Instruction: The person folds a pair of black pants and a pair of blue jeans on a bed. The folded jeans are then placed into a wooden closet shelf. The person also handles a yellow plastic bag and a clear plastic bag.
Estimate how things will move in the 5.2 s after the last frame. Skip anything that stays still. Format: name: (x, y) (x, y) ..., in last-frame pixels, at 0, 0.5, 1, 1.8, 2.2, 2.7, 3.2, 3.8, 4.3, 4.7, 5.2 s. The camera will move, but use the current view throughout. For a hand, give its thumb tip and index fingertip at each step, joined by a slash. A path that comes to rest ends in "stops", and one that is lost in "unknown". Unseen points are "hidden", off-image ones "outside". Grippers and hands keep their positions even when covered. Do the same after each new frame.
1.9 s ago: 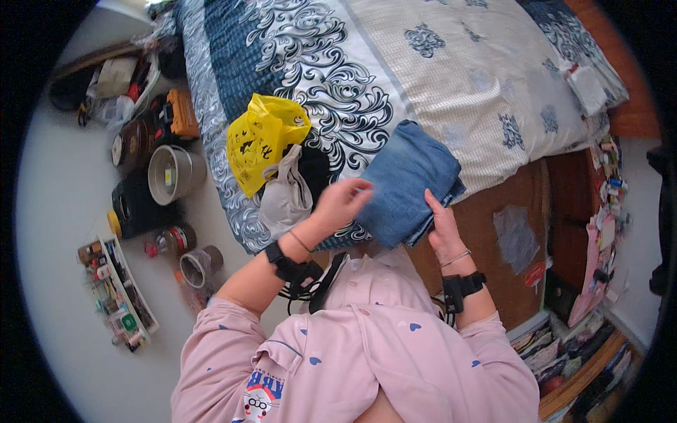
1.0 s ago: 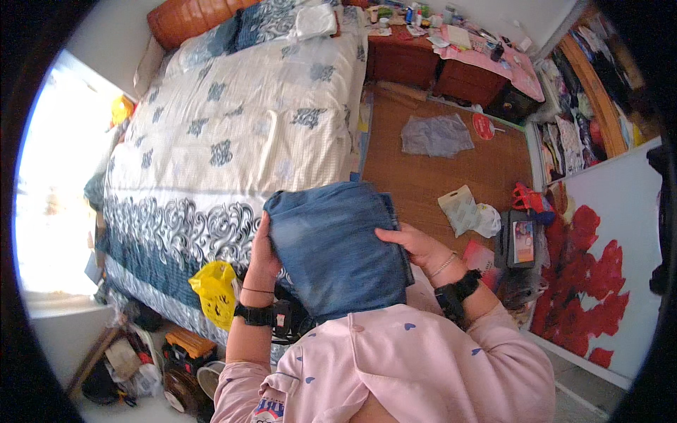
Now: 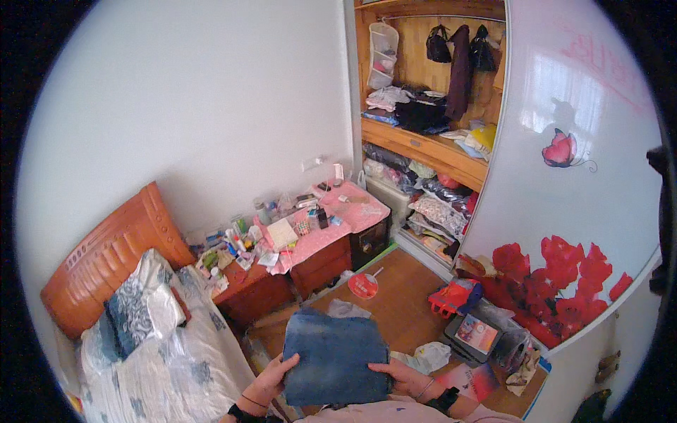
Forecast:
folded blue jeans: (335, 357) (338, 302) (383, 243) (416, 176) (412, 169) (427, 140) (424, 124) (429, 93) (419, 75) (412, 72) (407, 82)
left hand: (300, 358)/(305, 355) (310, 293)/(318, 296) (363, 232)/(369, 235) (399, 175)/(402, 177) (398, 165)/(401, 167) (411, 133)/(414, 136) (409, 116)/(410, 118) (411, 104)/(411, 98) (413, 111)/(412, 109) stops
right hand: (371, 367)/(362, 362) (362, 307)/(365, 304) (407, 251)/(407, 254) (432, 181)/(432, 186) (427, 171)/(430, 177) (441, 147)/(444, 149) (439, 126)/(441, 133) (436, 84)/(436, 86) (425, 66)/(426, 67) (415, 76)/(417, 75) (417, 90)/(415, 84)

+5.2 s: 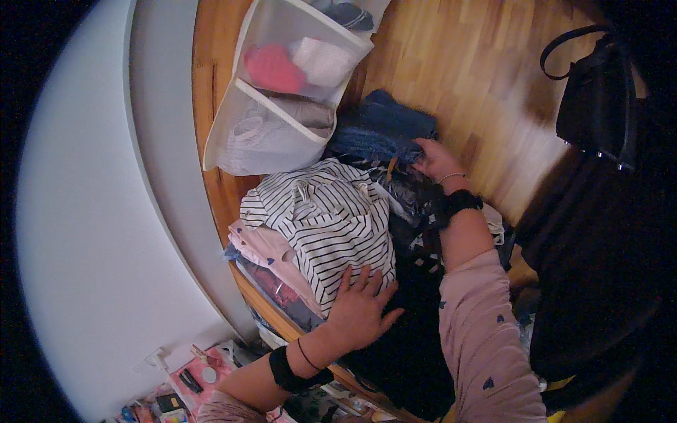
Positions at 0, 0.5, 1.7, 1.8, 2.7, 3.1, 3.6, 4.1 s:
folded blue jeans: (383, 129) (375, 127) (401, 137) (401, 137) hidden hidden hidden hidden
left hand: (398, 311)/(392, 282) (398, 311)/(393, 281) (391, 302)/(391, 277) (388, 302)/(387, 278) outside outside unknown
right hand: (410, 163)/(407, 142) (397, 130)/(410, 126) (472, 373)/(464, 345) (465, 408)/(455, 382) unknown

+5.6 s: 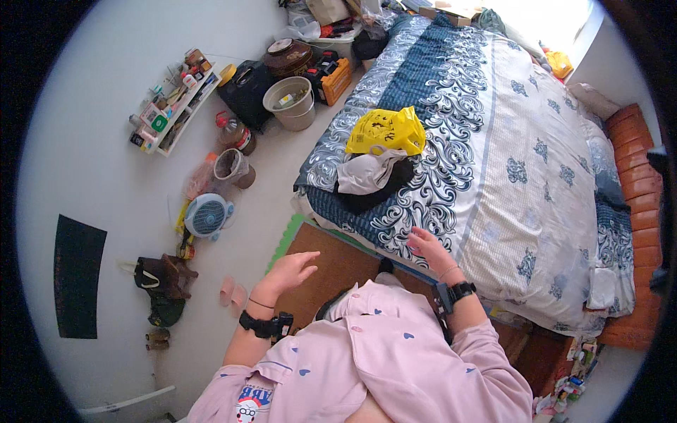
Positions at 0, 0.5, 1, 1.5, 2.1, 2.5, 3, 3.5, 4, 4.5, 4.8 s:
yellow plastic bag: (387, 131) (387, 131) (387, 131) (387, 131) (387, 131) (387, 131) (395, 135) (407, 118) (416, 85) (441, 100) (446, 122)
bundle of grey and black garments: (372, 177) (372, 177) (367, 176) (357, 149) (395, 155) (433, 170) (445, 185) (409, 138) (396, 160) (422, 146) (431, 148)
left hand: (314, 269)/(317, 253) (307, 237)/(310, 224) (310, 186)/(316, 180) (343, 159)/(346, 143) (393, 154)/(399, 162) (425, 169)/(431, 168) (398, 133)/(390, 121) (397, 118)/(398, 119) (421, 142)/(426, 143) (398, 135)/(408, 133) (400, 127)/(406, 126)
right hand: (410, 236)/(410, 230) (383, 198)/(393, 202) (364, 183)/(378, 194) (366, 167)/(362, 171) (409, 179)/(396, 181) (438, 197)/(426, 196) (448, 204)/(434, 204) (401, 162)/(400, 151) (399, 155)/(404, 143) (442, 152)/(428, 142) (451, 156)/(440, 147)

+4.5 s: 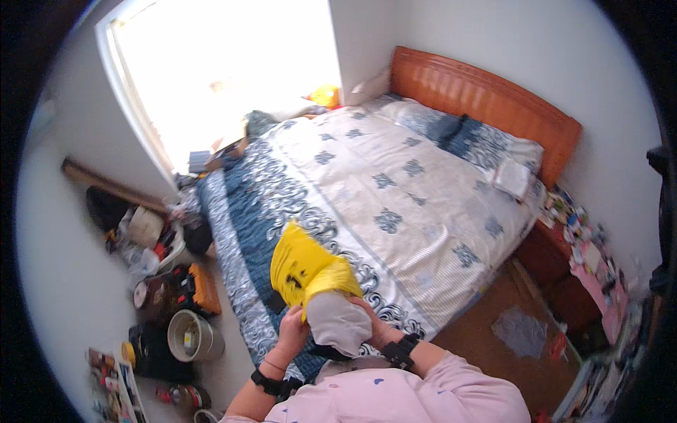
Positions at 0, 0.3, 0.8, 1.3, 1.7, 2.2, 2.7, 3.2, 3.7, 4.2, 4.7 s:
yellow plastic bag: (307, 269) (328, 282) (337, 288) (373, 280) (370, 280) (363, 295) (319, 356) (316, 420) outside outside outside
bundle of grey and black garments: (338, 323) (341, 313) (344, 343) (341, 326) (354, 320) (334, 339) (313, 358) (315, 421) outside hidden hidden
left hand: (309, 323)/(313, 314) (304, 318)/(307, 313) (356, 323)/(351, 320) (316, 302)/(320, 296) (328, 318)/(325, 316) (368, 355)/(362, 357) (298, 361)/(299, 374) outside outside outside outside
right hand: (347, 300)/(332, 304) (355, 293)/(340, 294) (343, 307)/(337, 297) (361, 298)/(355, 289) (372, 291)/(365, 283) (361, 282)/(354, 276) (336, 357)/(331, 354) (338, 390)/(303, 372) (338, 412)/(338, 411) outside outside

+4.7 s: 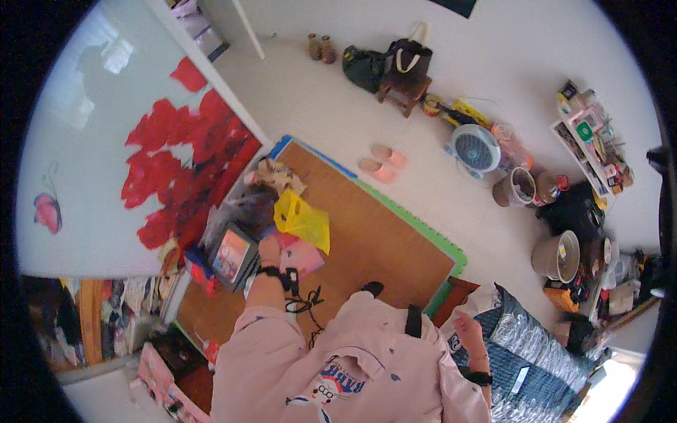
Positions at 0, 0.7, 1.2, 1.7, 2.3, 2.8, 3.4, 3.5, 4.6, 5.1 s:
left hand: (280, 244)/(275, 245) (370, 248)/(365, 251) (433, 339)/(431, 336) (412, 398)/(413, 392) outside outside outside outside outside outside
right hand: (455, 323)/(457, 314) (407, 385)/(411, 382) (277, 394)/(275, 391) (279, 395)/(279, 391) outside outside outside outside outside outside

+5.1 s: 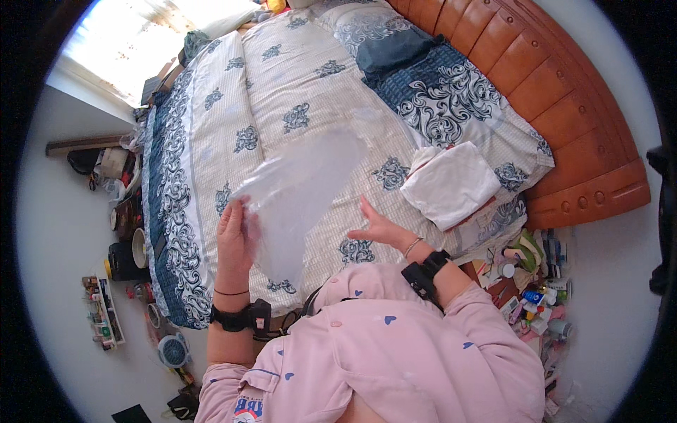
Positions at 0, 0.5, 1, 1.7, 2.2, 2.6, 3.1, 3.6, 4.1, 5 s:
clear plastic bag: (296, 199) (291, 191) (291, 224) (317, 207) (277, 246) (261, 271) (273, 273) (279, 271) (269, 255) (292, 213)
left hand: (234, 204)/(243, 196) (234, 218)/(235, 207) (219, 254)/(207, 243) (292, 259)/(271, 225) (260, 246)/(260, 240) (260, 256)/(262, 249) (285, 262)/(285, 254) (292, 255)/(289, 249) (295, 249)/(293, 245) (301, 236)/(302, 235)
right hand: (349, 235)/(362, 198) (351, 223)/(341, 229) (362, 217)/(357, 217) (328, 197)/(322, 196) (328, 202)/(322, 202) (300, 239)/(298, 238) (297, 251)/(299, 252) (299, 251)/(301, 253) (305, 248)/(304, 246) (303, 230)/(304, 229)

